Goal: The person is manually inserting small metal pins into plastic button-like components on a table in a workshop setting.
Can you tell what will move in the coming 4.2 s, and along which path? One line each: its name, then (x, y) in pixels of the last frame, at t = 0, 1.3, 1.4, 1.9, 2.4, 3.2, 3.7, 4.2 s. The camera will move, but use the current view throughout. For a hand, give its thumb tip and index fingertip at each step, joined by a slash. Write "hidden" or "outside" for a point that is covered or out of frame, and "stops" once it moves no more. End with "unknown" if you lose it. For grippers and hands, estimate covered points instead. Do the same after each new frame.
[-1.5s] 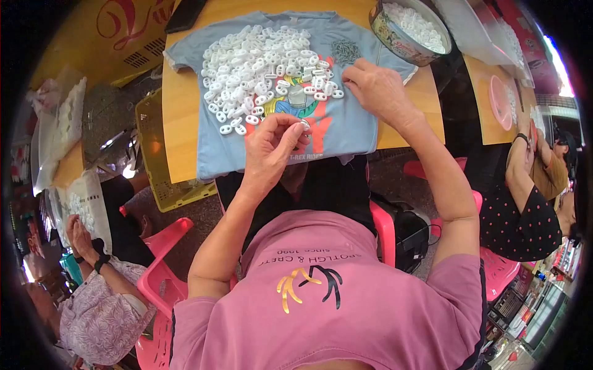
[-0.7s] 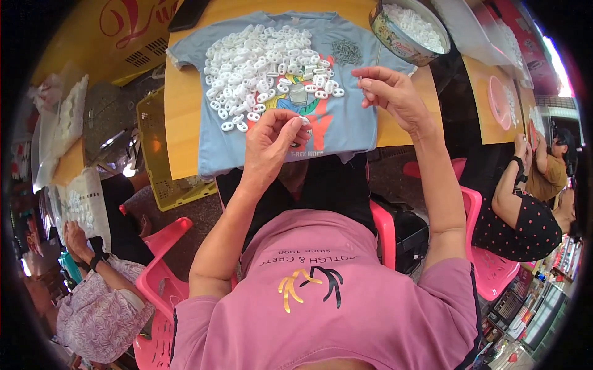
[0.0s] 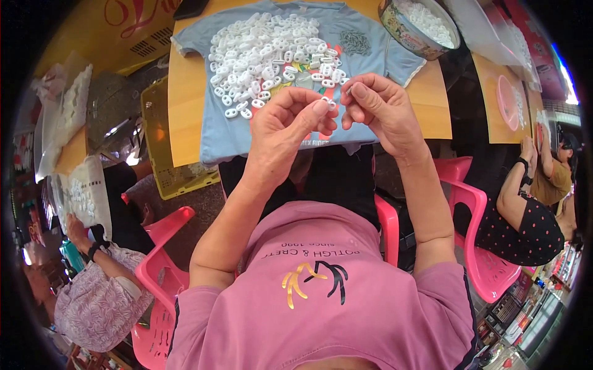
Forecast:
small white plastic insert: (329, 102) (322, 99) hidden hidden hidden (309, 89) (309, 92) hidden
small metal pin: (344, 84) hidden hidden (362, 79) (369, 76) hidden hidden hidden
left hand: (321, 103)/(321, 100) (315, 97)/(316, 99) (309, 97)/(305, 99) (357, 89)/(351, 80) (366, 81)/(364, 75) (297, 62)/(294, 57) (305, 97)/(302, 91) (307, 92)/(304, 87)
right hand: (359, 85)/(343, 88) (376, 78)/(365, 71) (377, 77)/(365, 70) (376, 78)/(364, 72) (378, 77)/(369, 71) (388, 87)/(380, 82) (365, 101)/(358, 95) (358, 102)/(351, 96)

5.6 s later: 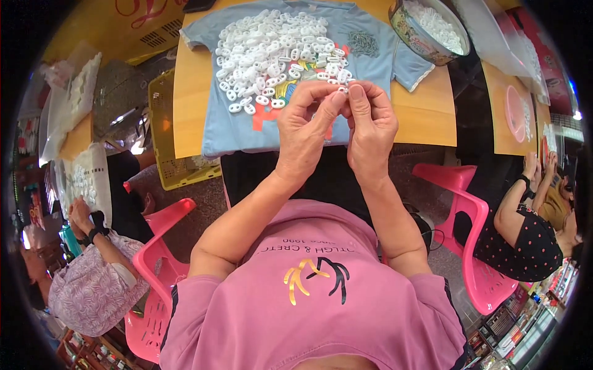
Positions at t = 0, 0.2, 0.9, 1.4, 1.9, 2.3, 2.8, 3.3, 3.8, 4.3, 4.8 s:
small white plastic insert: (343, 90) (339, 91) (338, 93) (329, 93) (335, 97) (332, 94) (330, 128) (282, 136) (247, 128) (272, 100) (281, 100)
white oval two-hole plastic shell: (262, 100) (262, 100) (262, 100) (262, 100) (262, 100) (262, 100) (262, 100) (262, 100) (268, 100) (279, 95) (284, 94)
left hand: (344, 99)/(342, 92) (337, 97)/(335, 93) (337, 97)/(336, 99) (329, 96)/(327, 99) (330, 98)/(330, 99) (331, 99)/(328, 102) (328, 129)/(321, 131) (279, 138)/(282, 138) (245, 130)/(250, 130) (269, 101)/(274, 101) (281, 101)/(283, 103)
right hand: (358, 89)/(354, 84) (364, 88)/(355, 84) (354, 90)/(345, 89) (343, 91)/(335, 90) (350, 96)/(338, 95) (342, 101)/(338, 96) (341, 128)/(345, 126) (297, 134)/(299, 130) (281, 99)/(280, 90) (302, 88)/(291, 82) (306, 89)/(297, 80)

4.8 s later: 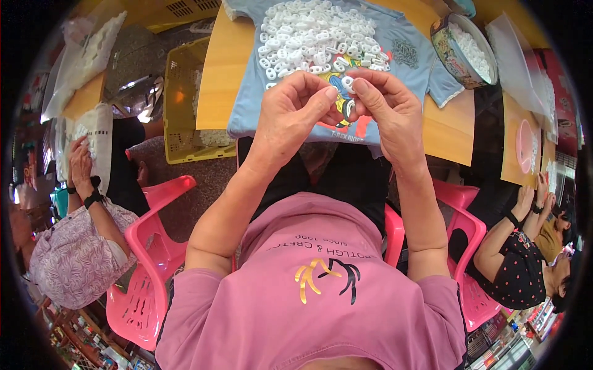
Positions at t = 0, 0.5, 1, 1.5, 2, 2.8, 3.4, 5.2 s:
white oval two-hole plastic shell: (348, 83) (351, 86) (353, 84) (352, 80) (351, 80) (343, 81) (325, 113) hidden
left hand: (332, 89)/(330, 92) (338, 89)/(335, 94) (338, 86)/(336, 90) (339, 85)/(337, 90) (339, 84)/(336, 90) (335, 87)/(335, 88) (313, 120)/(344, 109) (308, 90)/(311, 78)
right hand: (360, 84)/(350, 73) (362, 86)/(354, 74) (369, 81)/(352, 74) (370, 80)/(355, 70) (366, 83)/(357, 71) (350, 90)/(347, 79) (332, 115)/(337, 74) (334, 74)/(333, 63)

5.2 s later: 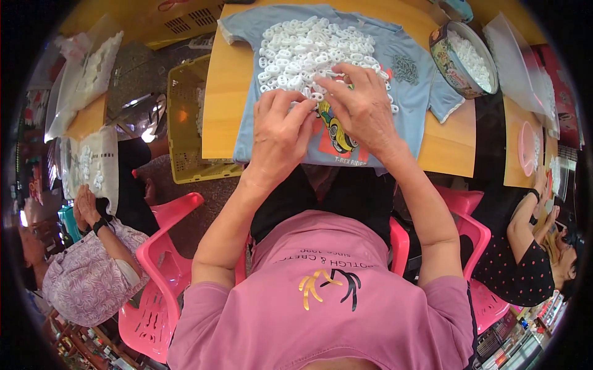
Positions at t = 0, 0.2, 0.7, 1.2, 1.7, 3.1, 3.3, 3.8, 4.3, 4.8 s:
small white plastic insert: hidden hidden hidden (338, 94) (357, 131) (343, 123) (344, 116) (358, 117) (357, 117) (365, 126)
small metal pin: hidden hidden hidden hidden hidden hidden (412, 109) (365, 113) hidden hidden
left hand: (309, 116)/(312, 104) (306, 119)/(308, 107) (302, 117)/(305, 106) (327, 110)/(330, 96) (345, 147)/(355, 135) (339, 126)/(340, 119) (343, 119)/(341, 114) (356, 121)/(355, 117) (358, 123)/(354, 118) (363, 130)/(361, 127)
right hand: (334, 97)/(333, 86) (339, 105)/(340, 95) (330, 84)/(328, 75) (345, 96)/(338, 98) (371, 132)/(357, 139) (416, 112)/(418, 108) (416, 111)/(414, 103) (377, 114)/(368, 108) (371, 120)/(366, 114) (375, 131)/(372, 125)

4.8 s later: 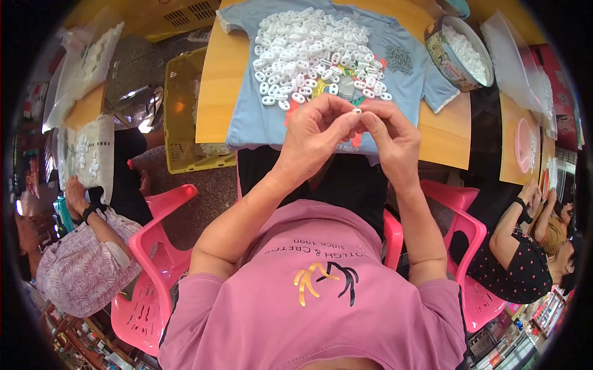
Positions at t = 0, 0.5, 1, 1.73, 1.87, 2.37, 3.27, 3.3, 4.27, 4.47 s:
small white plastic insert: (357, 111) (358, 151) (339, 136) (312, 104) (309, 99) (323, 97) (327, 98) (326, 96) (331, 101) (330, 100)
white oval two-hole plastic shell: (334, 89) (334, 89) (334, 89) (333, 89) (334, 90) (336, 91) (344, 92) stops
left hand: (355, 114)/(353, 111) (354, 154)/(351, 153) (338, 139)/(334, 140) (312, 109)/(312, 107) (308, 103)/(308, 101) (323, 99)/(322, 100) (328, 101)/(325, 100) stops
right hand: (367, 116)/(364, 111) (363, 155)/(371, 152) (347, 140)/(353, 137) (332, 90)/(342, 87) (332, 88)/(342, 82) (345, 93)/(335, 84) (356, 94)/(343, 82) (355, 95)/(343, 82) (354, 99)/(349, 87) (352, 101)/(348, 89)

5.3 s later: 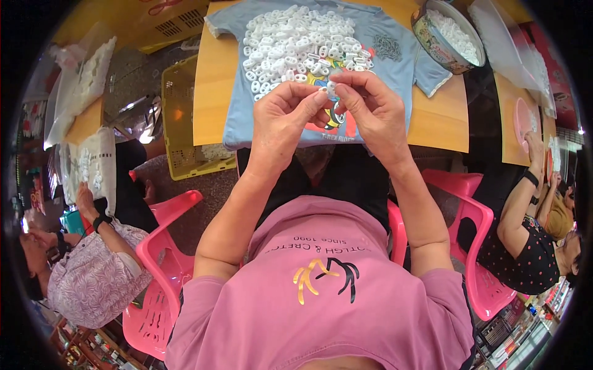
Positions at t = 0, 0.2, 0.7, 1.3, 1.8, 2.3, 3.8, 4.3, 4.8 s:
white oval two-hole plastic shell: (332, 88) (326, 88) (308, 119) (260, 150) (187, 176) hidden hidden hidden hidden
left hand: (323, 93)/(323, 93) (323, 93)/(324, 94) (315, 122)/(324, 102) (264, 157)/(283, 142) (191, 177)/(196, 166) (189, 162)/(184, 156) (364, 102)/(365, 95) (355, 99)/(355, 96) (354, 99)/(354, 96)
right hand: (340, 91)/(334, 80) (335, 92)/(330, 82) (325, 111)/(321, 74) (267, 153)/(265, 107) (399, 74)/(400, 70) (402, 86)/(405, 83) (373, 105)/(372, 98) (400, 75)/(400, 70) (403, 63)/(407, 61)

